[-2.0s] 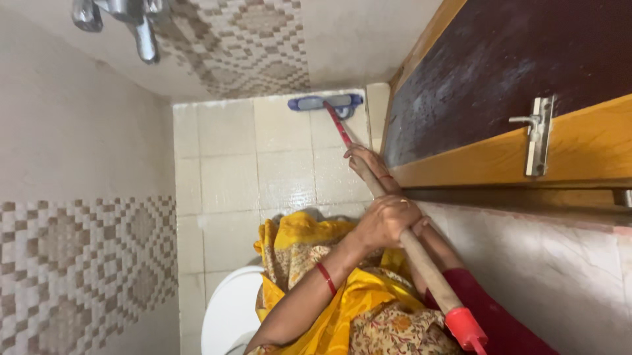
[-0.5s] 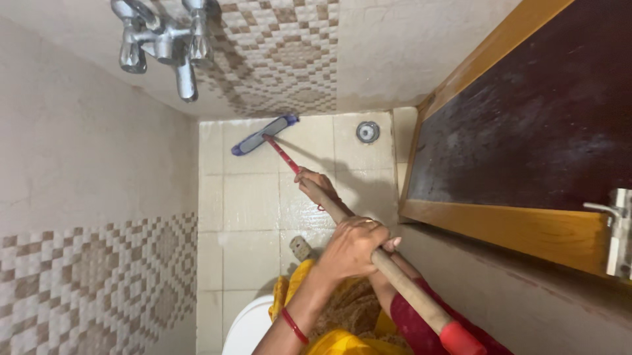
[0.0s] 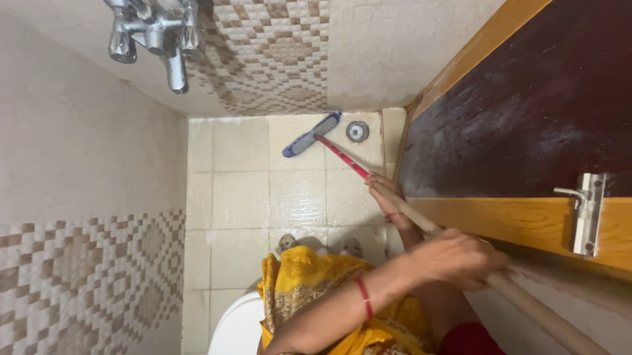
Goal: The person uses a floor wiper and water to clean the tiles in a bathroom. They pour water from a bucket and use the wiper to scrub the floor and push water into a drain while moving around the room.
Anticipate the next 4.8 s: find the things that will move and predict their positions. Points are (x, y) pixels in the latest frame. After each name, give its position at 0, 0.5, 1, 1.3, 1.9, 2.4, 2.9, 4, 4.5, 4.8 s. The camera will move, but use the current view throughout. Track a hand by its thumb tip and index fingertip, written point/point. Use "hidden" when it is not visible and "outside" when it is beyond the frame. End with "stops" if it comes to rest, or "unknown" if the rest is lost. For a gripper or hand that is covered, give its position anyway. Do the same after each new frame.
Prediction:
floor wiper with blue head and long handle: (389, 195) (413, 195) (327, 188) (388, 207) (418, 234) (410, 208) (394, 189) (303, 182) (402, 196) (431, 189)
left hand: (498, 283)/(503, 273) (501, 280)/(518, 274) (366, 234)/(351, 249) (452, 289)/(424, 290) outside/(541, 354) (507, 305)/(509, 305) (471, 268)/(471, 264) (365, 258)/(345, 260) (522, 283)/(515, 276) (569, 285)/(585, 277)
right hand: (372, 188)/(368, 183) (392, 182)/(393, 178) (317, 169)/(316, 168) (373, 179)/(369, 178) (394, 218)/(391, 214) (388, 191)/(385, 188) (373, 170)/(372, 165) (295, 166)/(292, 167) (374, 181)/(371, 176) (404, 178)/(402, 173)

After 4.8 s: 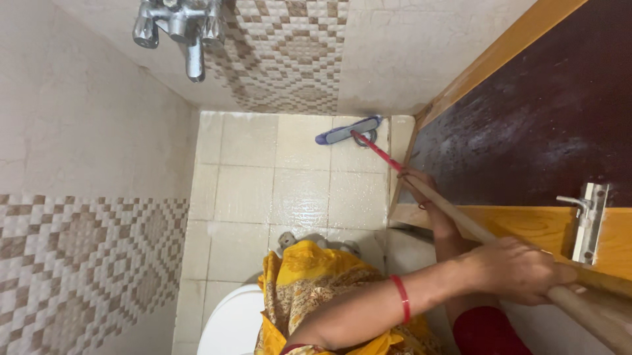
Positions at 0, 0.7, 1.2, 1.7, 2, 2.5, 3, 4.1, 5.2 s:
floor wiper with blue head and long handle: (427, 191) (354, 181) (438, 184) (367, 167) (401, 175) (429, 175) (377, 166) (372, 175) (375, 174)
left hand: (557, 297)/(574, 289) (470, 237)/(479, 229) (584, 290)/(611, 283) (494, 226)/(502, 221) (539, 273)/(559, 256) (552, 271)/(586, 249) (510, 235)/(520, 224) (509, 239)/(507, 229) (508, 245)/(523, 226)
right hand: (402, 181)/(400, 175) (327, 170)/(325, 167) (409, 166)/(409, 162) (340, 159)/(338, 154) (374, 166)/(372, 161) (400, 161)/(398, 157) (353, 159)/(351, 155) (343, 164)/(342, 161) (347, 163)/(344, 159)

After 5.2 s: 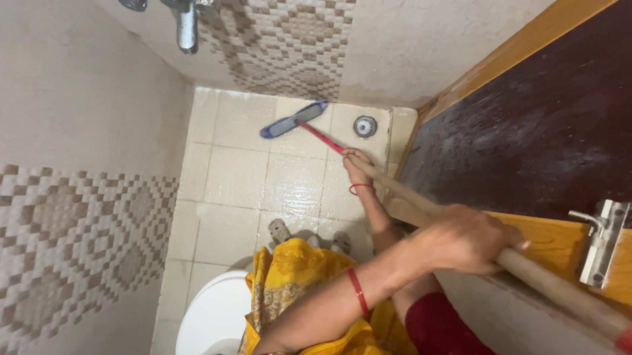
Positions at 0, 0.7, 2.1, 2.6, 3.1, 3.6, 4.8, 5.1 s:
floor wiper with blue head and long handle: (372, 173) (437, 195) (400, 181) (397, 182) (420, 187) (326, 164) (384, 198) (307, 199)
left hand: (502, 266)/(520, 248) (574, 331)/(600, 319) (527, 289)/(555, 279) (525, 297)/(553, 284) (536, 299)/(546, 298) (441, 239)/(454, 226) (470, 315)/(451, 309) (300, 264)/(294, 275)
right hand: (345, 156)/(342, 152) (409, 169)/(410, 166) (372, 161)/(370, 156) (370, 162)/(369, 159) (395, 163)/(394, 159) (304, 153)/(303, 150) (367, 165)/(368, 162) (308, 176)/(315, 163)

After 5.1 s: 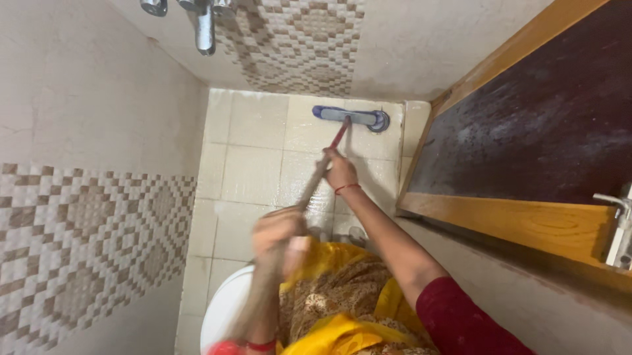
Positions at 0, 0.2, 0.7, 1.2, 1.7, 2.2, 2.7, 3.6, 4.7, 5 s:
floor wiper with blue head and long handle: (316, 179) (297, 196) (365, 202) (412, 211) (441, 224) (429, 212) (402, 271) (375, 259) (345, 205) (335, 235)
left hand: (310, 227)/(304, 240) (253, 272)/(253, 277) (397, 278)/(378, 283) (485, 313)/(452, 300) (556, 344)/(526, 329) (509, 308)/(495, 302) outside (402, 338)/(390, 337) (299, 260)/(297, 278) (259, 300)/(269, 310)
right hand: (317, 164)/(324, 152) (299, 185)/(304, 180) (358, 185)/(357, 183) (394, 191)/(391, 189) (411, 202)/(410, 198) (407, 188)/(405, 184) (377, 233)/(379, 228) (367, 224)/(370, 217) (351, 182)/(357, 183) (342, 217)/(339, 216)

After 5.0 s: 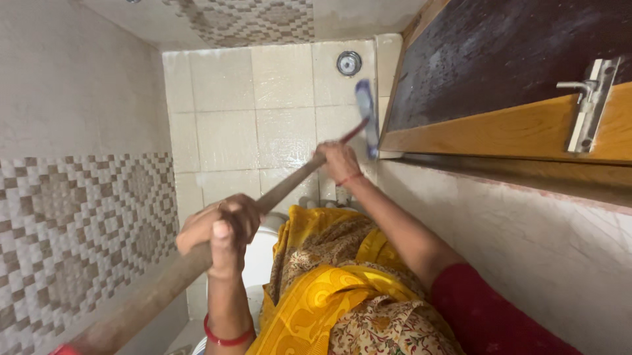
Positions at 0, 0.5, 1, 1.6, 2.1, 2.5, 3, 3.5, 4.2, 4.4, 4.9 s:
floor wiper with blue head and long handle: (308, 169) (307, 152) (298, 157) (295, 196) (327, 229) (355, 211) (364, 157) (287, 252) (229, 236) (213, 286) (218, 215)
left hand: (218, 228)/(240, 242) (249, 217)/(255, 231) (230, 207)/(250, 223) (266, 298)/(253, 303) (366, 352)/(344, 349) outside/(381, 349) (416, 227)/(401, 232) outside (191, 352)/(197, 341) outside (176, 321)/(196, 321)
right hand: (319, 156)/(315, 155) (319, 141)/(317, 142) (305, 146)/(305, 148) (307, 172)/(305, 171) (323, 193)/(325, 196) (347, 188)/(344, 185) (348, 135)/(346, 130) (288, 222)/(280, 217) (243, 212)/(241, 213) (238, 251)/(229, 250) (238, 184)/(237, 180)

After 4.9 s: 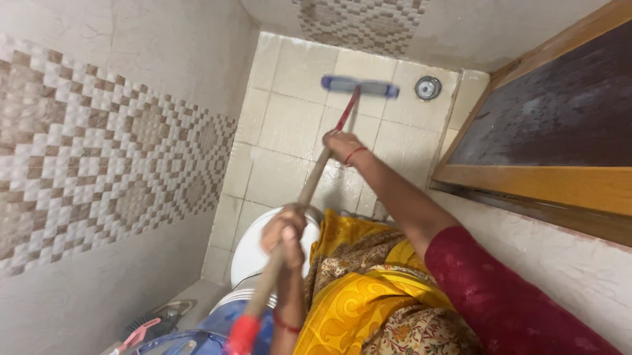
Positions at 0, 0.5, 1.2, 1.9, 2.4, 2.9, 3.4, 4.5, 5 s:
floor wiper with blue head and long handle: (320, 165) (321, 180) (358, 126) (398, 177) (455, 135) (440, 159) (483, 152) (421, 164) (360, 190)
left hand: (289, 225)/(297, 236) (316, 211)/(313, 225) (373, 149)/(365, 151) (429, 205)/(401, 215) (488, 152)/(475, 159) (520, 192)/(477, 188) (539, 221)/(526, 217) (452, 207)/(428, 209) (364, 229)/(355, 241)
right hand: (329, 151)/(328, 148) (321, 164)/(319, 157) (353, 116)/(347, 110) (381, 174)/(387, 177) (441, 116)/(434, 119) (412, 166)/(408, 160) (464, 133)/(465, 126) (412, 151)/(408, 143) (356, 172)/(357, 179)

